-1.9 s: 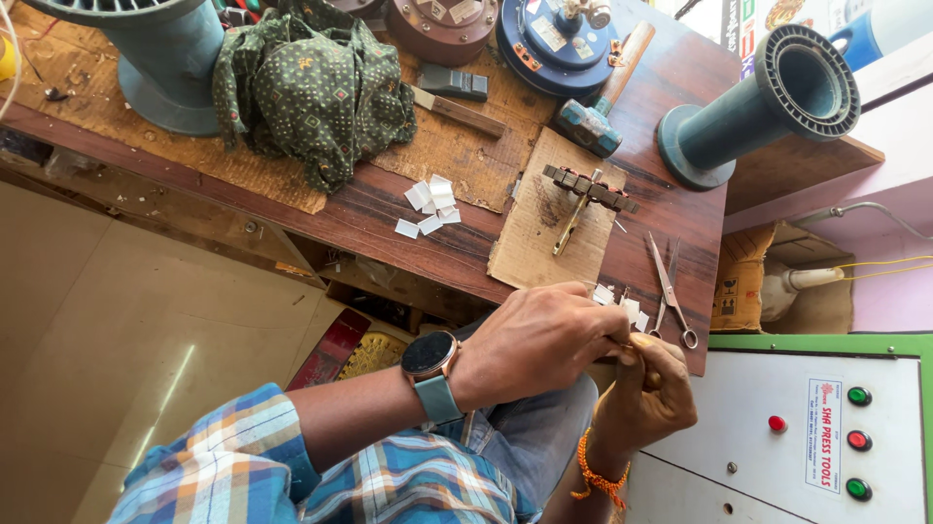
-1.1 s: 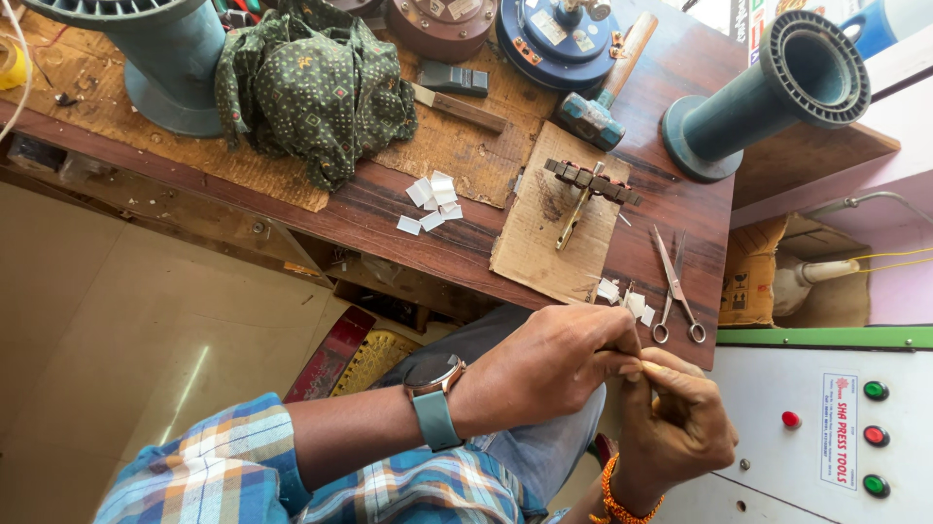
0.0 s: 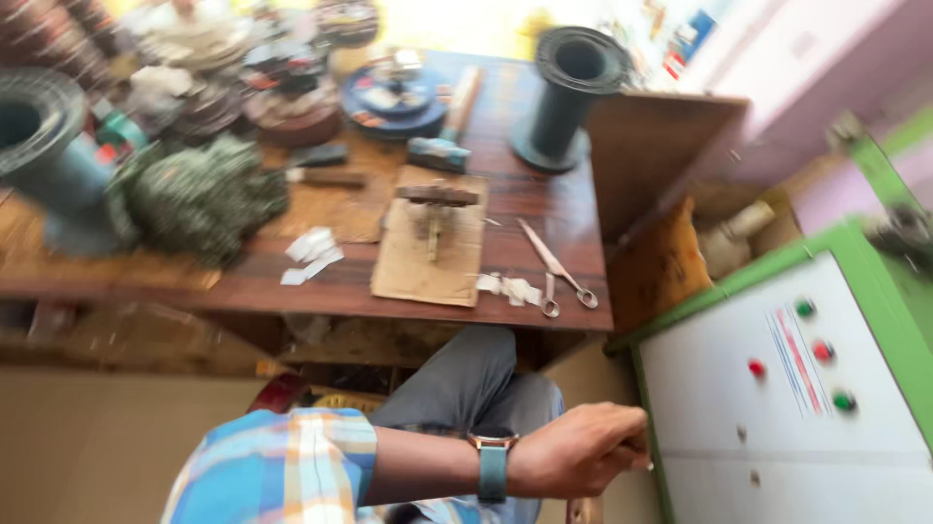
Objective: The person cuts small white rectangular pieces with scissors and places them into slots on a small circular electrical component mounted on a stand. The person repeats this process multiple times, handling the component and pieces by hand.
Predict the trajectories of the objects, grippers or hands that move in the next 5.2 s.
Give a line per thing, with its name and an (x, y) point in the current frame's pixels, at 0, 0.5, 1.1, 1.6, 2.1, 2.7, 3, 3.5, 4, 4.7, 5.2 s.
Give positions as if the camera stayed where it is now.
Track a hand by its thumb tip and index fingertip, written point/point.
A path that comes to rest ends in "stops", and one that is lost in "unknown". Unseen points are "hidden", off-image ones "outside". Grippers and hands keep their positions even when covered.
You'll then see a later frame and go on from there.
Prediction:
small white insulation paper piece: (650, 466) (527, 394) (492, 368) hidden hidden hidden hidden hidden (480, 392) (525, 286) (578, 290)
left hand: (641, 463)/(630, 451) (517, 395)/(506, 385) (480, 373)/(468, 362) (467, 373)/(472, 357) (466, 376)/(460, 358) (445, 403)/(451, 381) (446, 392)/(444, 379) (441, 396)/(462, 375) (448, 387)/(450, 365) (447, 452)/(450, 442) (439, 450)/(444, 441)
right hand: outside/(552, 521) (551, 383)/(543, 368) (509, 376)/(504, 362) (493, 368)/(493, 356) (486, 367)/(487, 364) (491, 390)/(479, 399) (485, 389)/(473, 386) (483, 387)/(476, 388) (489, 389)/(488, 381) (529, 289)/(522, 287) (579, 292)/(575, 290)

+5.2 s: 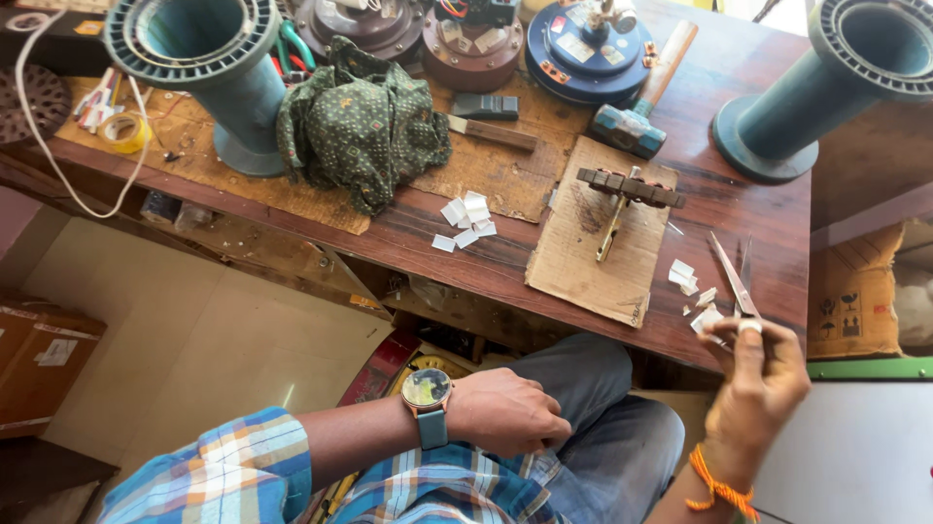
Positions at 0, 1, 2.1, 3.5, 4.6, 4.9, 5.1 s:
round slotted motor stator on a shaft: (630, 188) (630, 188) (628, 205) (645, 192) (660, 187) stops
steel scissors: (744, 298) (745, 271) stops
small white insulation paper piece: (749, 325) (807, 445) (729, 412) hidden hidden hidden hidden
left hand: (539, 448)/(545, 440) (610, 216)/(634, 180) (623, 208)/(629, 163) (652, 191)/(658, 156) (673, 195)/(675, 165) (677, 199)/(677, 162) (670, 207)/(674, 174)
right hand: (750, 327)/(745, 322) (804, 445)/(791, 441) (728, 416)/(726, 410) (713, 252)/(701, 253) (653, 213)/(672, 205) (657, 216)/(668, 211) (659, 221)/(668, 216)

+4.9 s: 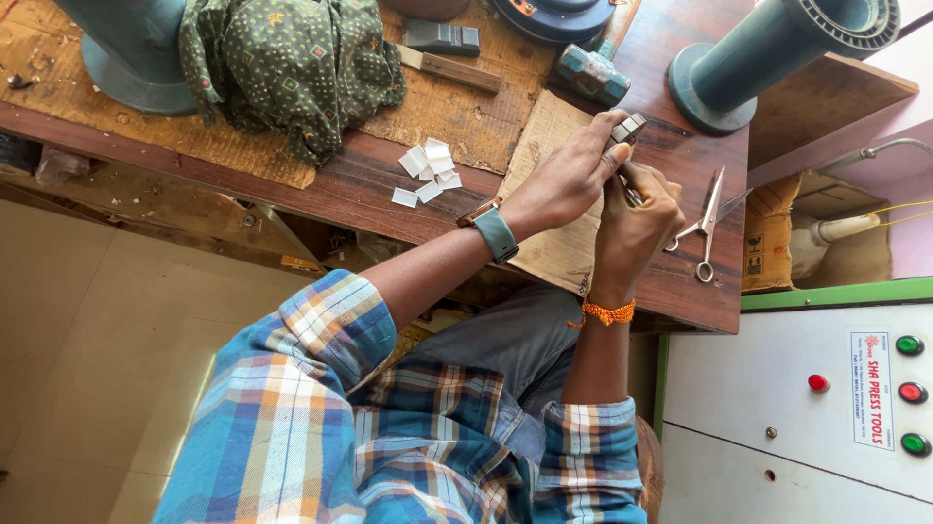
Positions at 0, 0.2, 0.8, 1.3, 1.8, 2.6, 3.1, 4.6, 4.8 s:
round slotted motor stator on a shaft: (624, 132) (626, 136) (619, 132) (598, 138) (612, 134) (628, 154) (621, 157) (596, 175) (589, 187)
small brown cardboard mat: (558, 218) (558, 218) (558, 218) (558, 218) (558, 218) (558, 218) (558, 218) (558, 218) (566, 199)
left hand: (629, 146)/(629, 107) (621, 154)/(624, 119) (614, 144)/(615, 109) (588, 135)/(590, 105) (604, 145)/(603, 106) (619, 166)/(633, 117) (608, 161)/(621, 127) (562, 185)/(614, 154) (558, 192)/(611, 166)
right hand: (609, 163)/(619, 158) (611, 168)/(619, 164) (606, 167)/(614, 161) (636, 178)/(623, 185) (595, 187)/(600, 186) (643, 193)/(639, 190) (609, 233)/(601, 236) (674, 324)/(659, 319) (538, 298)/(550, 277)

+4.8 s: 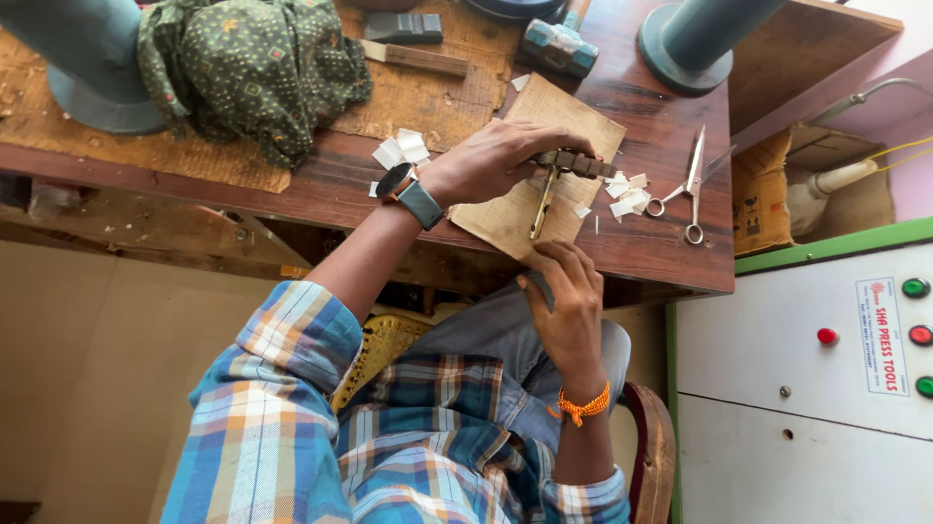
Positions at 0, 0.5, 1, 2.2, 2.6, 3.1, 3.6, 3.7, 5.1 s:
round slotted motor stator on a shaft: (569, 163) (572, 160) (578, 161) (588, 171) (601, 182) (602, 186) (603, 190) (604, 195) (586, 190)
left hand: (539, 172)/(587, 140) (547, 167)/(596, 130) (564, 184)/(595, 136) (564, 182)/(627, 124) (576, 185)/(635, 133) (587, 198)/(620, 160) (592, 204)/(625, 177) (594, 213)/(625, 181) (569, 204)/(593, 158)
right hand: (529, 279)/(537, 257) (645, 212)/(636, 209) (611, 188)/(620, 187) (590, 213)/(599, 214) (589, 227)/(595, 229) (601, 217)/(609, 224) (591, 221)/(603, 229) (591, 223)/(602, 234) (571, 227)/(582, 236)

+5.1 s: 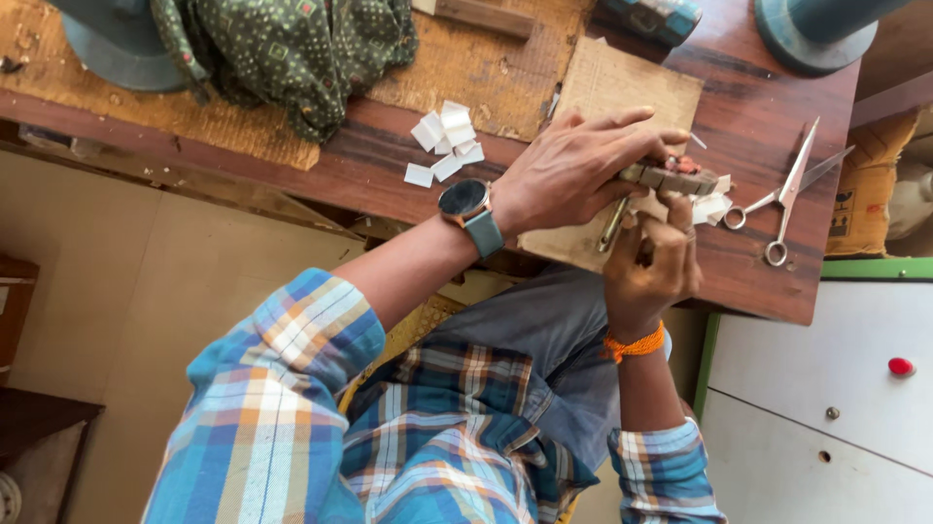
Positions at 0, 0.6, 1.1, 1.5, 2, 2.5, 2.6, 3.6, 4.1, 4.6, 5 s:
round slotted motor stator on a shaft: (665, 178) (669, 163) (658, 168) (666, 138) (657, 135) (657, 135) (657, 135) (668, 148) (676, 152) (660, 143) (670, 149)
small white insulation paper piece: hidden (690, 218) (721, 280) (716, 282) (815, 291) (786, 291) (782, 292) (727, 298) (784, 256) (704, 158) (695, 166)
left hand: (638, 186)/(678, 136) (678, 185)/(688, 124) (648, 180)/(679, 125) (661, 192)/(691, 102) (660, 53)/outside (564, 8)/outside (574, 18)/outside (658, 138)/(677, 116) (662, 164)/(713, 109) (661, 155)/(712, 73) (676, 159)/(707, 111)
right hand: (634, 211)/(646, 223) (689, 219)/(702, 220) (717, 273)/(737, 278) (716, 289)/(731, 294) (814, 294)/(808, 273) (786, 297)/(787, 288) (777, 299)/(783, 289) (727, 306)/(725, 303) (778, 264)/(795, 255) (712, 161)/(729, 155) (711, 167)/(716, 158)

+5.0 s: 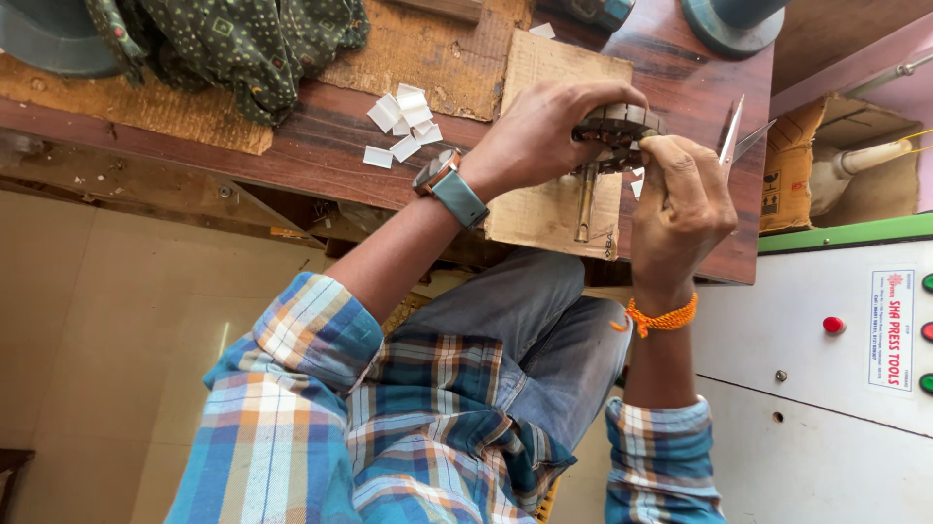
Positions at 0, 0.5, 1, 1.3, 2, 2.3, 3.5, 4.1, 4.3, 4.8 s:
round slotted motor stator on a shaft: (612, 134) (613, 136) (626, 148) (618, 150) (622, 127) (615, 172) (593, 214) (585, 199) (587, 190) (583, 186)
small white insulation paper piece: (636, 146) (634, 148) (632, 160) (618, 161) hidden hidden hidden hidden hidden hidden
left hand: (618, 142)/(642, 95) (622, 147)/(653, 102) (598, 164)/(623, 144) (600, 171)/(606, 151) (611, 152)/(610, 138) (590, 198)/(618, 159) (583, 240)/(580, 192) (574, 225)/(573, 181) (574, 212)/(579, 163) (568, 204)/(582, 171)
right hand: (650, 146)/(653, 136) (641, 150)/(652, 138) (649, 162)/(651, 158) (631, 170)/(634, 157) (629, 148)/(625, 136) (605, 181)/(653, 153) (585, 225)/(612, 201) (583, 210)/(608, 186) (593, 209)/(617, 170) (607, 216)/(612, 161)

